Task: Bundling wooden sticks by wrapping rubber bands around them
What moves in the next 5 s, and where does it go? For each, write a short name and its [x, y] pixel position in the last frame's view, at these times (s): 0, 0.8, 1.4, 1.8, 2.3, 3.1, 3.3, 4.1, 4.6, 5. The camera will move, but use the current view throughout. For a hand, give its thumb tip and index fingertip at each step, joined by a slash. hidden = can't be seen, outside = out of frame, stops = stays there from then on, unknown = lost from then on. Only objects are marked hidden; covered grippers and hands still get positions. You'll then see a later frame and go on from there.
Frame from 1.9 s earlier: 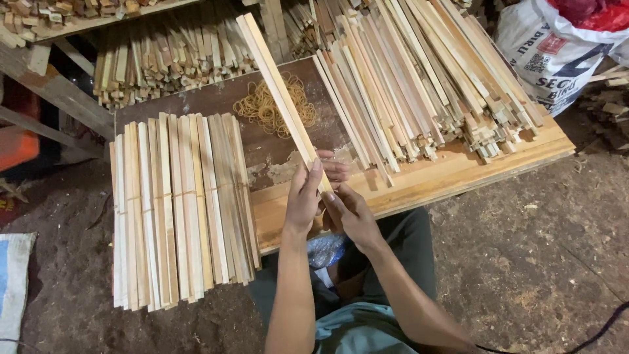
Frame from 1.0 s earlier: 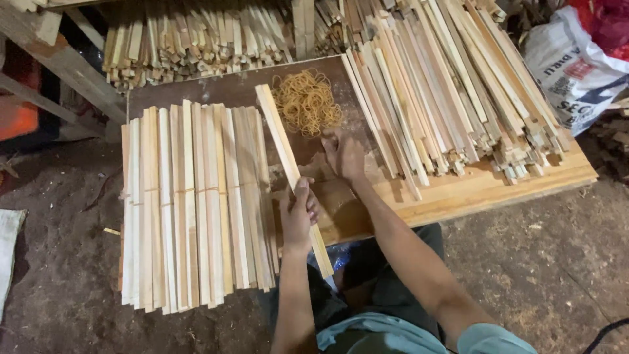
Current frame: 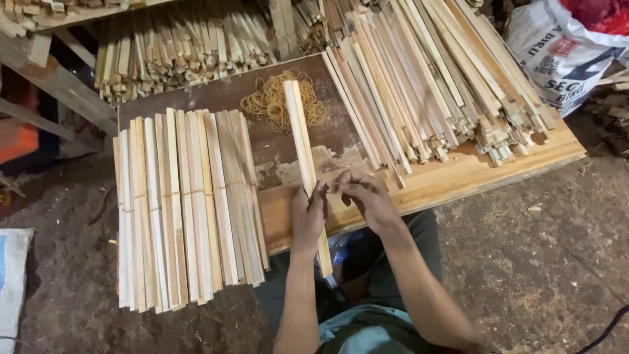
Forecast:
pale wooden stick bundle: [309, 179] [352, 198] [343, 189] [341, 197] [337, 196] [351, 143] [330, 153] [242, 188] [236, 186] [253, 184]
tan rubber band: [335, 185] [381, 147] [364, 159] [374, 136] [351, 124] [353, 141] [332, 154] [240, 190] hidden hidden
left hand: [321, 183]/[327, 188] [349, 223]/[352, 231] [354, 208]/[353, 219] [348, 217]/[338, 205] [347, 214]/[349, 217] [348, 204]/[355, 199] [334, 202]/[344, 197] [259, 228]/[242, 203] [272, 227]/[258, 204] [324, 212]/[314, 191]
right hand: [338, 184]/[340, 190] [380, 148]/[379, 132] [393, 132]/[392, 100] [365, 135]/[370, 122] [354, 126]/[356, 122] [362, 135]/[361, 142] [332, 167]/[337, 165] [241, 190]/[244, 165] [217, 195]/[228, 176] [305, 162]/[310, 154]

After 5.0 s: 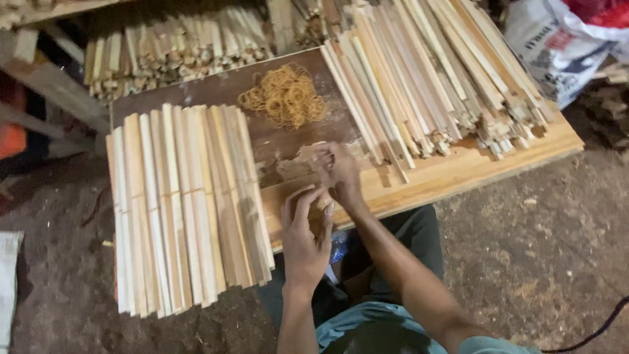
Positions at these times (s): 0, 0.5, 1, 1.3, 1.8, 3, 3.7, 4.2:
pinkish wooden stick bundle: hidden hidden hidden hidden hidden [315, 129] [324, 137] [322, 140]
left hand: [334, 211]/[324, 190] [397, 180]/[386, 170] [406, 179]/[396, 173] [407, 179]/[399, 173] [401, 184]/[395, 178] [334, 161]/[341, 150] [347, 174]/[347, 158] [344, 179]/[345, 167]
right hand: [310, 162]/[315, 154] [398, 135]/[406, 122] [391, 139]/[405, 119] [386, 136]/[401, 125] [397, 133]/[405, 133] [356, 198]/[348, 189] [358, 197]/[350, 187] [342, 210]/[343, 188]

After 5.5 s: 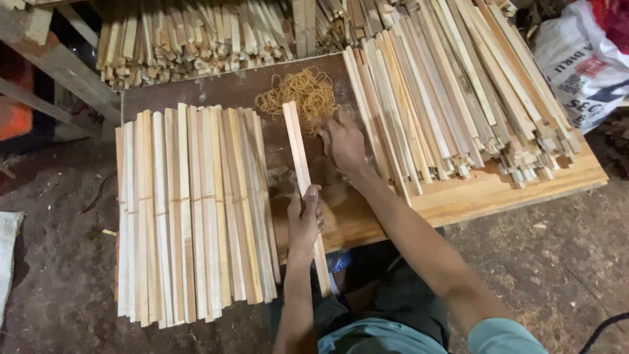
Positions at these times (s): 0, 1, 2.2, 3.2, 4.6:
pinkish wooden stick bundle: [307, 197] [329, 205] [359, 218] [368, 220] [343, 180]
tan rubber band: hidden [374, 200] [392, 170] [400, 161] [345, 184]
left hand: [312, 188]/[322, 192] [339, 203]/[342, 204] [368, 222]/[369, 229] [376, 234]/[373, 236] [346, 224]/[357, 228]
right hand: [317, 129]/[321, 125] [369, 183]/[365, 191] [461, 155]/[451, 164] [386, 154]/[391, 150] [355, 177]/[361, 154]

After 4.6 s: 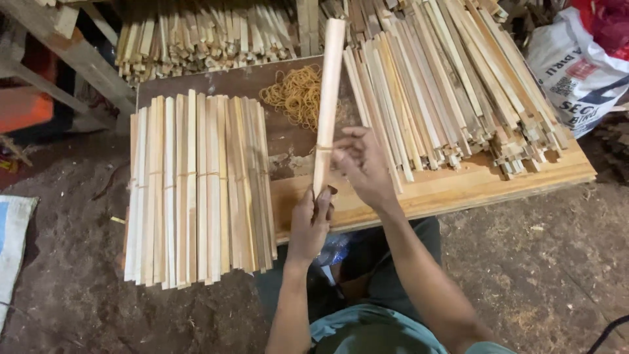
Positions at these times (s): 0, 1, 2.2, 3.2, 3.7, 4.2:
pinkish wooden stick bundle: [323, 148] [240, 167] [232, 169] stops
yellowish wooden stick bundle: hidden hidden hidden [444, 80] [440, 82] [357, 113]
tan rubber band: [323, 148] [228, 166] [267, 162] hidden hidden hidden
left hand: [326, 192]/[338, 198] [282, 199]/[273, 180] [389, 166]/[392, 161] [438, 147]/[411, 123] [431, 153]/[427, 143] [343, 158]/[330, 155]
right hand: [337, 149]/[342, 129] [243, 174]/[248, 159] [407, 162]/[406, 153] [446, 143]/[450, 130] [436, 144]/[435, 137] [373, 173]/[368, 162]

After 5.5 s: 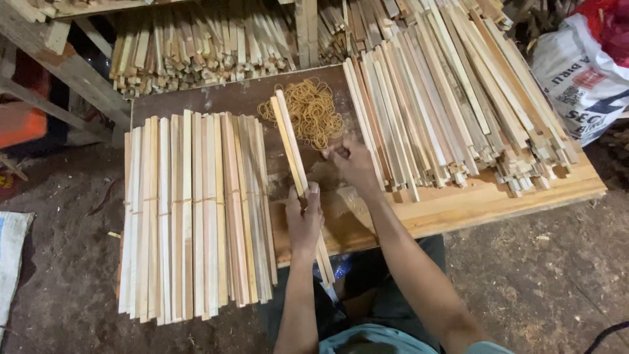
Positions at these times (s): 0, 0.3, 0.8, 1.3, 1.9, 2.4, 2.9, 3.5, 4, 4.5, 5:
yellowish wooden stick bundle: [302, 187] [310, 186] [347, 201] [359, 211] [342, 214] [356, 217] [362, 214] [355, 211] [354, 209] [344, 217] [373, 163]
tan rubber band: [327, 151] [336, 195] [380, 171] [380, 154] [361, 173] [374, 151] [381, 160] [371, 148] [369, 145] [343, 180] [379, 136]
left hand: [316, 187]/[316, 188] [335, 190]/[321, 178] [369, 226]/[363, 225] [379, 238]/[358, 224] [360, 226]/[352, 220] [372, 227]/[360, 228] [386, 229]/[372, 226] [368, 228]/[360, 222] [372, 226]/[357, 223] [372, 218]/[358, 221] [366, 230]/[370, 238]
right hand: [330, 156]/[330, 151] [338, 204]/[341, 205] [401, 173]/[400, 150] [399, 156]/[405, 129] [402, 180]/[408, 204] [386, 162]/[388, 138] [408, 157]/[416, 128] [381, 155]/[383, 157] [385, 157]/[388, 154] [355, 193]/[357, 189] [396, 148]/[393, 151]

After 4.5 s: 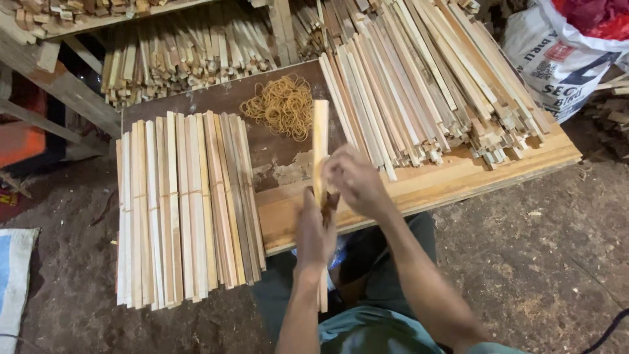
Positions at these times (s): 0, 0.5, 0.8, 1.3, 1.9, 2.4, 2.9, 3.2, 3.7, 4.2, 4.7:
yellowish wooden stick bundle: [320, 199] [344, 145] [319, 150] [298, 161] [214, 190] stops
cream wooden stick bunch: hidden hidden hidden hidden hidden [310, 120] [352, 101] [365, 93] [367, 96] [371, 98] [374, 109]
tan rubber band: [322, 167] [349, 121] [321, 165] [301, 165] [219, 188] [219, 188] hidden hidden hidden hidden hidden
left hand: [341, 193]/[330, 199] [337, 205]/[344, 214] [318, 195]/[330, 204] [292, 204]/[283, 187] [260, 221]/[238, 201] [295, 209]/[290, 191] [361, 183]/[355, 156] [369, 147]/[374, 146] [370, 145]/[364, 140] [366, 145]/[366, 141] [363, 161]/[363, 169]
right hand: [327, 174]/[328, 170] [357, 125]/[354, 129] [325, 174]/[326, 172] [293, 172]/[303, 145] [206, 199]/[212, 181] [273, 175]/[273, 163] [369, 151]/[367, 139] [358, 150]/[359, 132] [355, 149]/[358, 143] [356, 149]/[363, 144] [372, 149]/[369, 143]

